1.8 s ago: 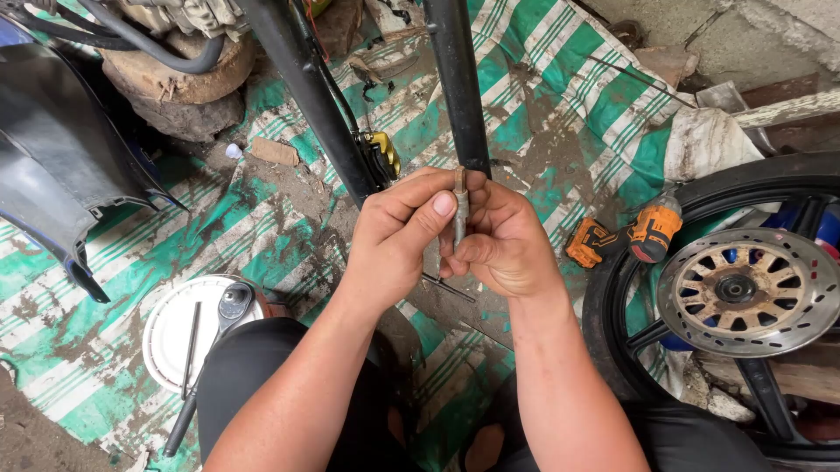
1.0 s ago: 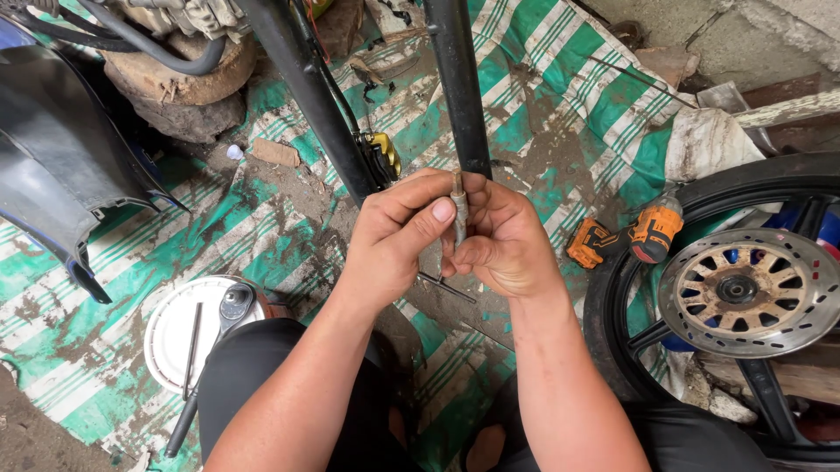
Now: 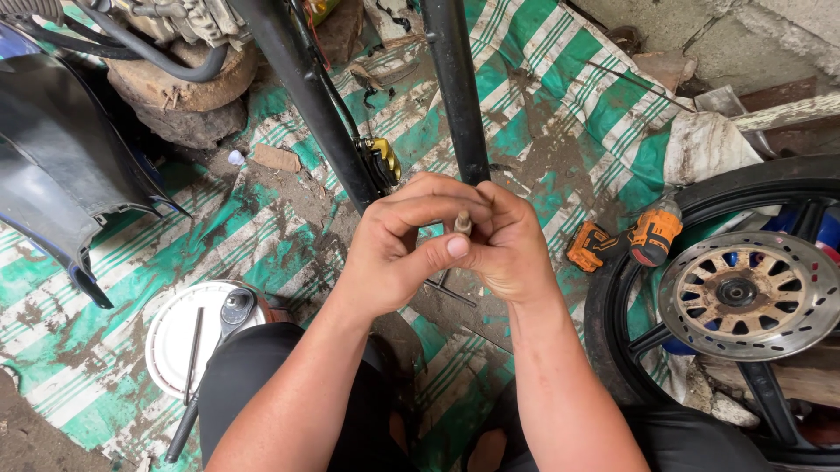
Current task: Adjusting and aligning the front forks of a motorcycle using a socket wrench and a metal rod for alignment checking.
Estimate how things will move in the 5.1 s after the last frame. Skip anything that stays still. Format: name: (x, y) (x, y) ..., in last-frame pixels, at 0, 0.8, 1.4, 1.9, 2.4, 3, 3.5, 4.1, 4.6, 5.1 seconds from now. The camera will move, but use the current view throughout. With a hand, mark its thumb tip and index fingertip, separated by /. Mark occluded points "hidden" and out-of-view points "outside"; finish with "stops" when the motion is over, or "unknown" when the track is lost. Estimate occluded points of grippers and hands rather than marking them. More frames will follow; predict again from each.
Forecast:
short metal hex bit: (462, 224) (465, 245) (462, 220) (453, 206) (443, 205) (442, 208) (435, 216) (429, 218) (417, 181) (161, 302)
left hand: (472, 244)/(484, 221) (475, 264)/(493, 239) (470, 240)/(480, 217) (458, 218)/(468, 206) (440, 197)/(459, 198) (444, 198)/(459, 208) (437, 193)/(439, 186) (439, 192)/(443, 204) (431, 187)/(424, 169) (168, 315)/(152, 310)
right hand: (447, 257)/(472, 219) (442, 267)/(474, 237) (436, 263)/(471, 228) (435, 251)/(454, 217) (431, 256)/(450, 207) (423, 252)/(445, 215) (424, 252)/(445, 226) (432, 236)/(423, 222) (452, 220)/(445, 181) (536, 173)/(513, 179)

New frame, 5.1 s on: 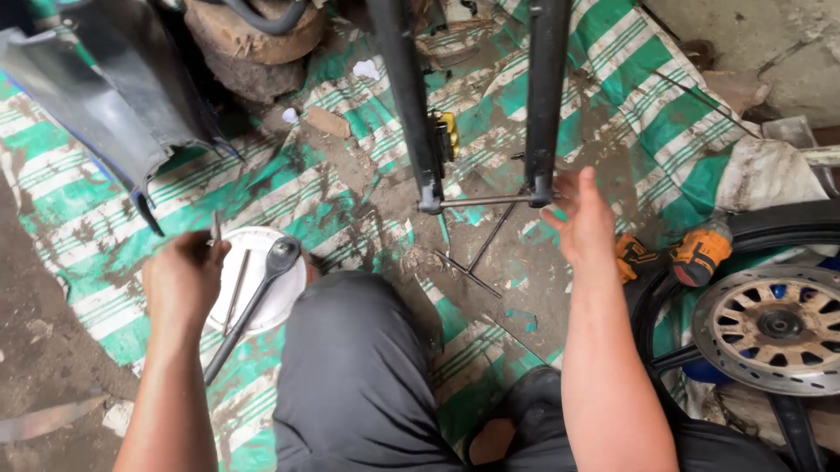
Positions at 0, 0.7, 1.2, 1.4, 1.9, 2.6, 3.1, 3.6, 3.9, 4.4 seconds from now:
short metal hex bit: (217, 232) (233, 290) (241, 285) (241, 285) (241, 285) (241, 285) (241, 285) (241, 285) (241, 285) (238, 276)
left hand: (220, 246)/(205, 240) (223, 289)/(218, 281) (531, 269)/(526, 249) (593, 275)/(567, 258) (492, 223)/(466, 234) (417, 218)/(409, 210) (367, 166)/(386, 159) (286, 196)/(291, 190) (269, 193)/(267, 181) (242, 281)/(233, 272)
right hand: (591, 172)/(565, 175) (563, 215)/(544, 199) (504, 253)/(492, 242) (522, 210)/(455, 209) (557, 220)/(492, 226) (473, 267)/(468, 261) (448, 240)/(440, 205) (462, 230)/(447, 210) (444, 242)/(436, 249) (429, 258)/(428, 266)

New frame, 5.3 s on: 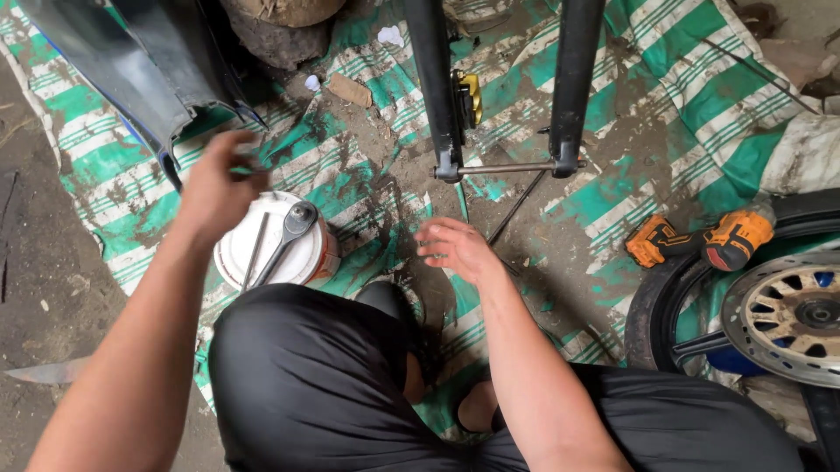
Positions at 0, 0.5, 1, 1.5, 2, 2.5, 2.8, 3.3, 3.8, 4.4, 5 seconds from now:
short metal hex bit: (244, 163) (453, 201) hidden hidden hidden hidden hidden hidden hidden hidden hidden
ratchet socket wrench: (278, 254) (278, 254) (278, 254) (278, 254) (278, 254) (278, 254) (278, 254) (278, 254) (278, 254) (285, 260) (310, 249)
left hand: (262, 180)/(252, 135) (461, 196)/(454, 190) (466, 194)/(456, 186) (475, 192)/(466, 185) (469, 193)/(459, 187) (474, 190)/(464, 186) (476, 193)/(468, 190) (471, 190)/(460, 191) (466, 188)/(461, 189) (478, 195)/(468, 192) (461, 198)/(463, 173)
right hand: (430, 226)/(424, 224) (460, 206)/(459, 197) (463, 196)/(463, 187) (462, 189)/(468, 189) (464, 190)/(469, 185) (465, 197)/(465, 194) (463, 192)/(464, 190) (465, 192)/(462, 198) (461, 203)/(450, 216) (281, 282)/(270, 257) (292, 265)/(300, 250)

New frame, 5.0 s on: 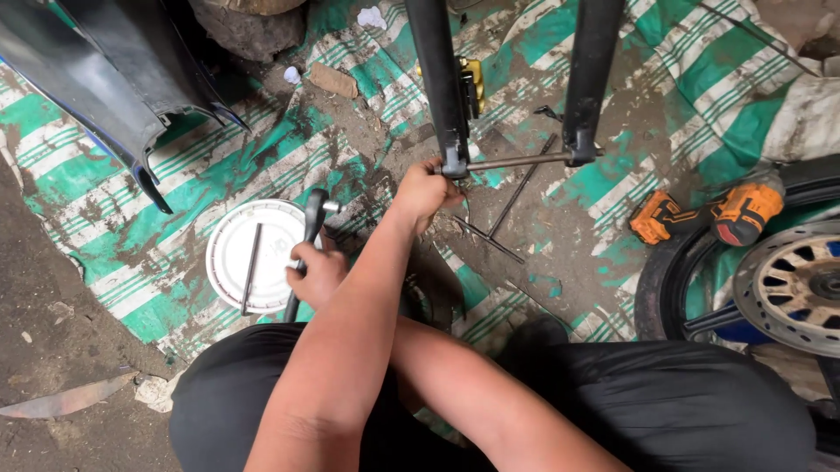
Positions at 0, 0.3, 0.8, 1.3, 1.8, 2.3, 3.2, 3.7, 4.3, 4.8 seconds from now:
ratchet socket wrench: (303, 256) (408, 281) (514, 236) (461, 263) (442, 263) (470, 268) (441, 263) (484, 268) (523, 212) (518, 219)
right hand: (287, 275)/(294, 259) (363, 255)/(370, 231) (550, 179)/(517, 187) (463, 203)/(466, 204) (454, 207)/(456, 209) (456, 214)/(459, 215) (465, 213)/(457, 218) (472, 210)/(471, 222) (495, 215)/(497, 198) (479, 207)/(489, 214)

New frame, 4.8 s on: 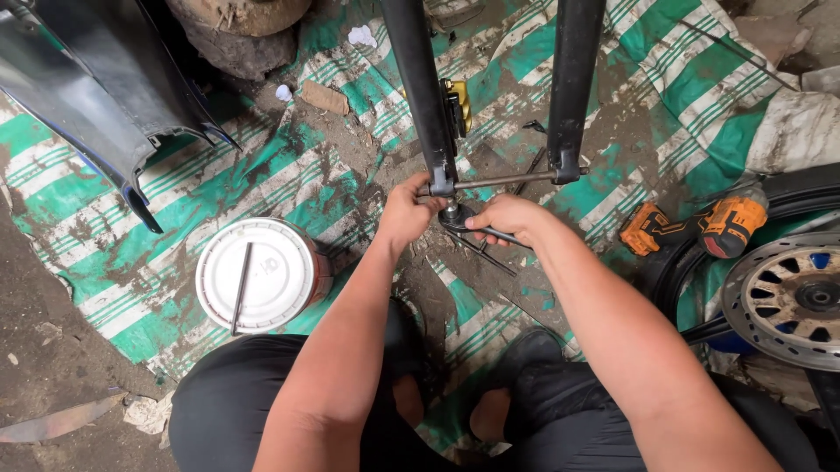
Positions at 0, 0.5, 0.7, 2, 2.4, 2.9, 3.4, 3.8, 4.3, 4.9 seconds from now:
ratchet socket wrench: (507, 236) (518, 225) (508, 212) (519, 244) (519, 252) (506, 270) (470, 289) (501, 275) (518, 230) (452, 287)
left hand: (442, 201)/(441, 179) (423, 206)/(447, 203) (417, 212)/(442, 201) (433, 202)/(450, 204) (440, 203)/(452, 208) (452, 201)/(457, 203) (451, 192)/(461, 197) (447, 190)/(455, 193) (428, 198)/(441, 194) (432, 197)/(436, 195)
right hand: (467, 225)/(477, 232) (479, 228)/(479, 216) (544, 215)/(558, 200) (545, 259)/(559, 264) (540, 272)/(556, 281) (512, 312)/(538, 300) (456, 361)/(473, 350) (503, 310)/(523, 302) (562, 245)/(557, 235) (446, 350)/(458, 303)

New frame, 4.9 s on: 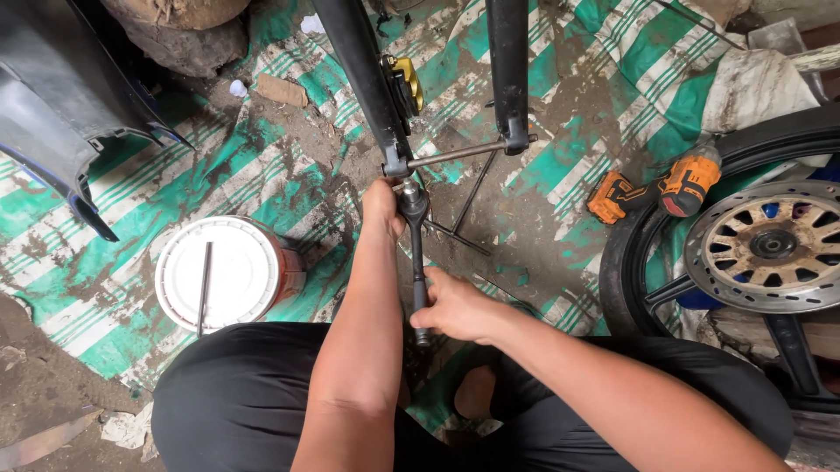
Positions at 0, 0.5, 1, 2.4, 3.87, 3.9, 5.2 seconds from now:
ratchet socket wrench: (417, 264) (437, 255) (473, 199) (470, 196) (471, 193) (471, 194) (462, 201)
left hand: (396, 179)/(400, 176) (390, 179)/(398, 180) (417, 193)/(407, 180) (381, 195)/(419, 195) (413, 192)/(403, 181) stops
right hand: (415, 325)/(426, 279) (438, 302)/(447, 264) (508, 211)/(504, 191) (511, 205)/(504, 199) (489, 205)/(492, 186) (487, 208)/(490, 187) (477, 211)/(482, 204)

